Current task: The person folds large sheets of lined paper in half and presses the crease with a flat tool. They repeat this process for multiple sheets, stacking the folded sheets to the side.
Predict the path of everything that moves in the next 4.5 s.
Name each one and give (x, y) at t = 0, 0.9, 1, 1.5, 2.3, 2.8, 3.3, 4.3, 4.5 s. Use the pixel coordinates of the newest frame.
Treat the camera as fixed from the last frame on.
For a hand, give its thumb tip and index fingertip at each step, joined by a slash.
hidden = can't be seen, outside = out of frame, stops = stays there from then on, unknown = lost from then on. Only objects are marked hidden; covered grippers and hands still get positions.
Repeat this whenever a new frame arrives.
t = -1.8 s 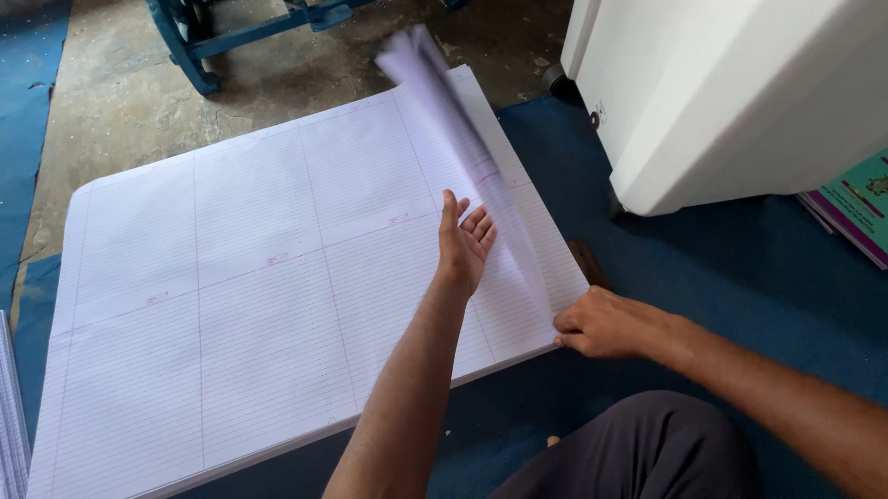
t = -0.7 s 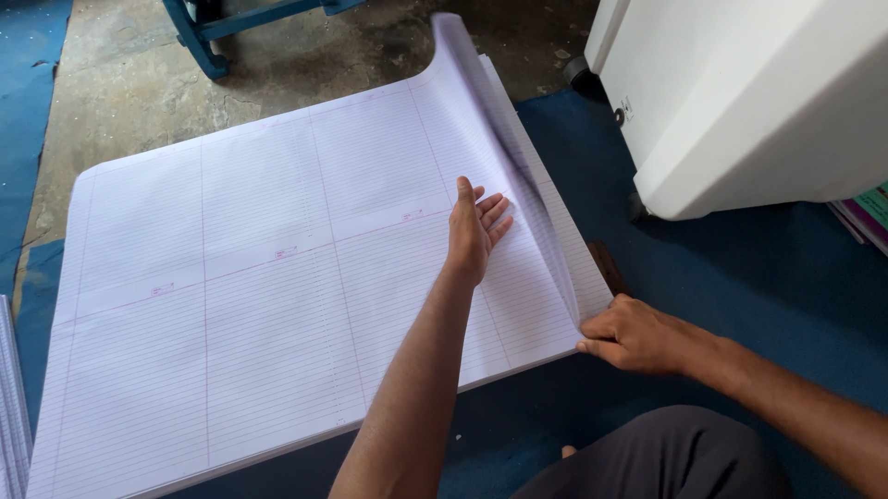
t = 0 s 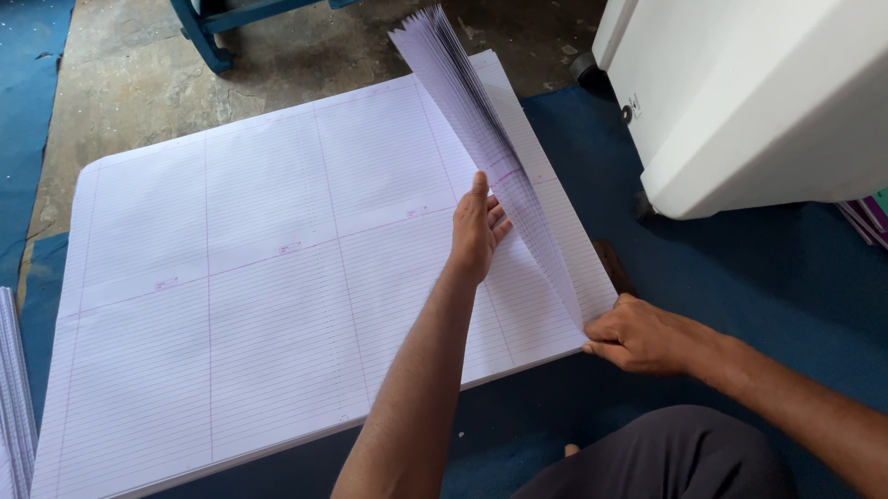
left hand: (479, 175)/(493, 188) (514, 188)/(495, 190) (514, 188)/(496, 189) (519, 206)/(518, 190) (522, 196)/(520, 193) stops

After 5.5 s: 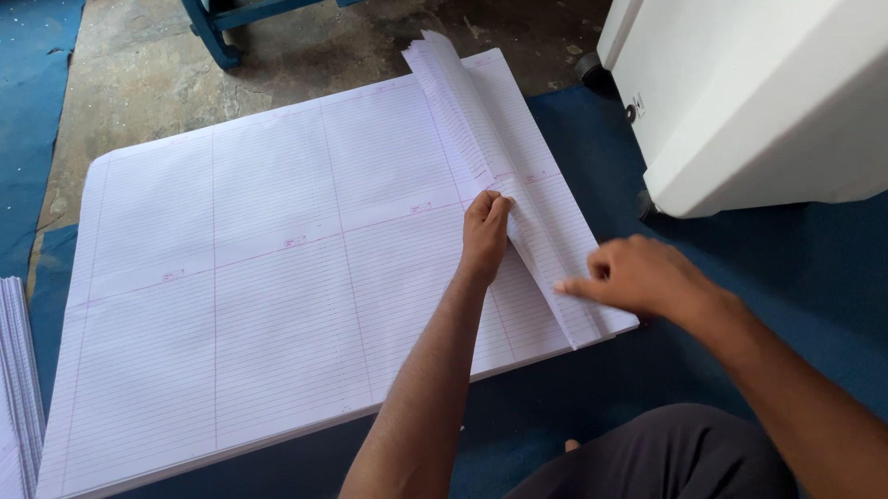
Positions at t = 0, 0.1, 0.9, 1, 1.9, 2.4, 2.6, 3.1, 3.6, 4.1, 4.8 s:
bunch of large lined paper sheets: (344, 234) (343, 235) (337, 238) (339, 237) (341, 238) (339, 244) (338, 247) (358, 249) (312, 257) (275, 267) (245, 272)
flat brown wooden creasing tool: (644, 319) (644, 319) (644, 319) (644, 319) (644, 319) (644, 319) (644, 319) (644, 319) (590, 254) (363, 329) (195, 340)
left hand: (506, 198)/(513, 209) (503, 196)/(511, 206) (489, 189)/(491, 197) (490, 190)/(494, 198) (512, 190)/(506, 201) (437, 212)/(435, 220) (400, 222)/(399, 233) (317, 253)/(314, 259) (240, 276)/(238, 283) (182, 296)/(179, 302) (133, 309)/(128, 316)
right hand: (565, 290)/(610, 299) (549, 256)/(590, 276) (562, 205)/(558, 212) (572, 215)/(565, 227) (516, 227)/(526, 234) (541, 229)/(548, 231) (621, 248)/(619, 235) (643, 296)/(646, 305) (638, 235)/(654, 226) (487, 265)/(499, 245) (340, 277)/(374, 268)

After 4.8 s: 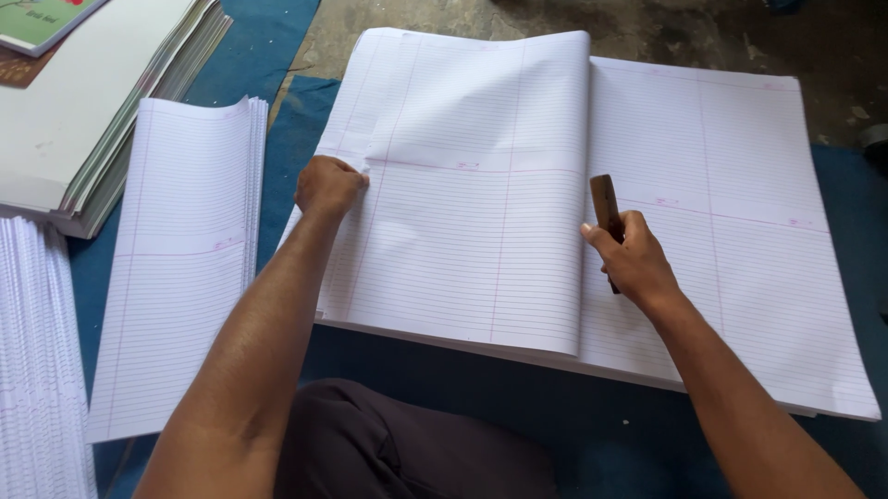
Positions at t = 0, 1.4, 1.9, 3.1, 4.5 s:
bunch of large lined paper sheets: (465, 187) (437, 176) (435, 176) (440, 177) (448, 177)
flat brown wooden creasing tool: (609, 227) (536, 195) (533, 194) (520, 191) (554, 239)
left hand: (367, 179)/(359, 183) (323, 154)/(316, 158) (321, 158)/(315, 162) (331, 158)/(327, 159) (382, 190)/(347, 161)
right hand: (581, 229)/(604, 235) (531, 213)/(555, 208) (529, 209)/(554, 205) (518, 216)/(546, 197) (550, 252)/(557, 228)

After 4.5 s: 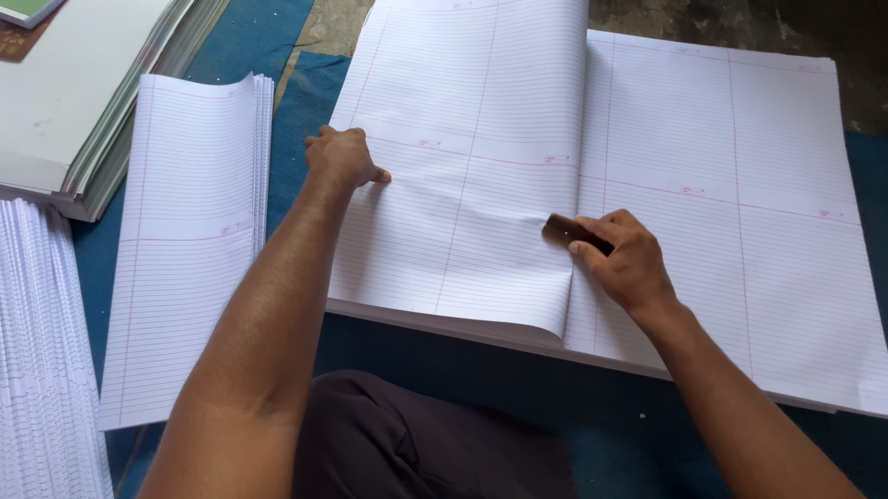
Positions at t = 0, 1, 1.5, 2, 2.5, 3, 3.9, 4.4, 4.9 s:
flat brown wooden creasing tool: (586, 240) (594, 123) (595, 85) (597, 48) (604, 28) (600, 46) (592, 124) (597, 162) (594, 212)
left hand: (393, 180)/(356, 149) (393, 179)/(358, 152) (393, 179)/(360, 157) (392, 177)/(360, 150) (392, 180)/(359, 148) (390, 181)/(357, 149) (406, 186)/(396, 144) (425, 226)/(398, 157) (425, 226)/(406, 174)
right hand: (571, 247)/(579, 222) (583, 140)/(590, 122) (585, 102)/(591, 82) (588, 66)/(597, 51) (595, 46)/(606, 42) (590, 62)/(604, 46) (577, 140)/(584, 122) (580, 172)/(584, 155) (572, 217)/(574, 196)

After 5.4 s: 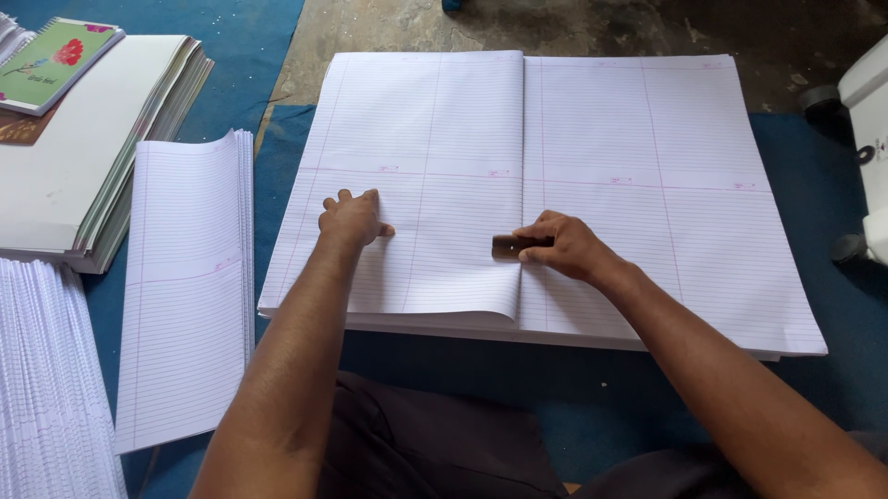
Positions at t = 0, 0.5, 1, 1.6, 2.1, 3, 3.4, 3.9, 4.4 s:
bunch of large lined paper sheets: (416, 177) (416, 178) (417, 178) (416, 177) (416, 177) (418, 178) (420, 180) (457, 185) (513, 189)
flat brown wooden creasing tool: (527, 248) (532, 290) (544, 317) (627, 227) (671, 226) (686, 243) stops
left hand: (394, 231)/(373, 193) (393, 232)/(371, 195) (394, 231)/(374, 195) (394, 230)/(372, 197) (393, 231)/(370, 195) (395, 229)/(371, 195) (377, 211)/(358, 196) (352, 212)/(335, 216) (389, 210)/(385, 220)
right hand: (518, 258)/(514, 239) (529, 302)/(515, 285) (541, 328)/(527, 308) (616, 237)/(626, 219) (659, 234)/(670, 222) (512, 202)/(540, 194) (514, 192)/(514, 197) (561, 184)/(561, 190) (620, 188)/(620, 192)

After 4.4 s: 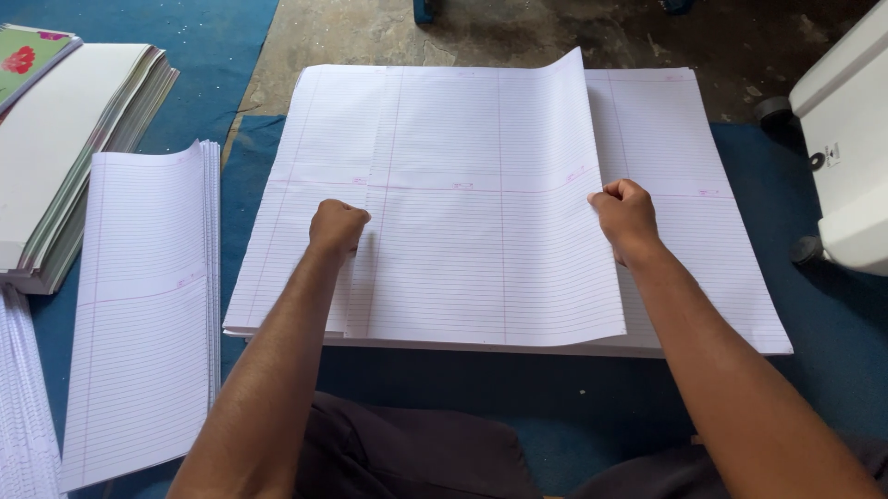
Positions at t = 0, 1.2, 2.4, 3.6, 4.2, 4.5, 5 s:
bunch of large lined paper sheets: (488, 198) (454, 197) (432, 196) stops
left hand: (364, 221)/(359, 231) (370, 222)/(370, 216) (378, 221)/(372, 218) (378, 220)/(372, 218) (375, 219)/(372, 218) (376, 221)/(372, 220) (390, 219)/(391, 227)
right hand: (592, 196)/(592, 200) (504, 218)/(526, 183) (435, 228)/(461, 191) (433, 231)/(461, 193) (421, 244)/(458, 197) (421, 244)/(456, 198) (441, 222)/(458, 194)

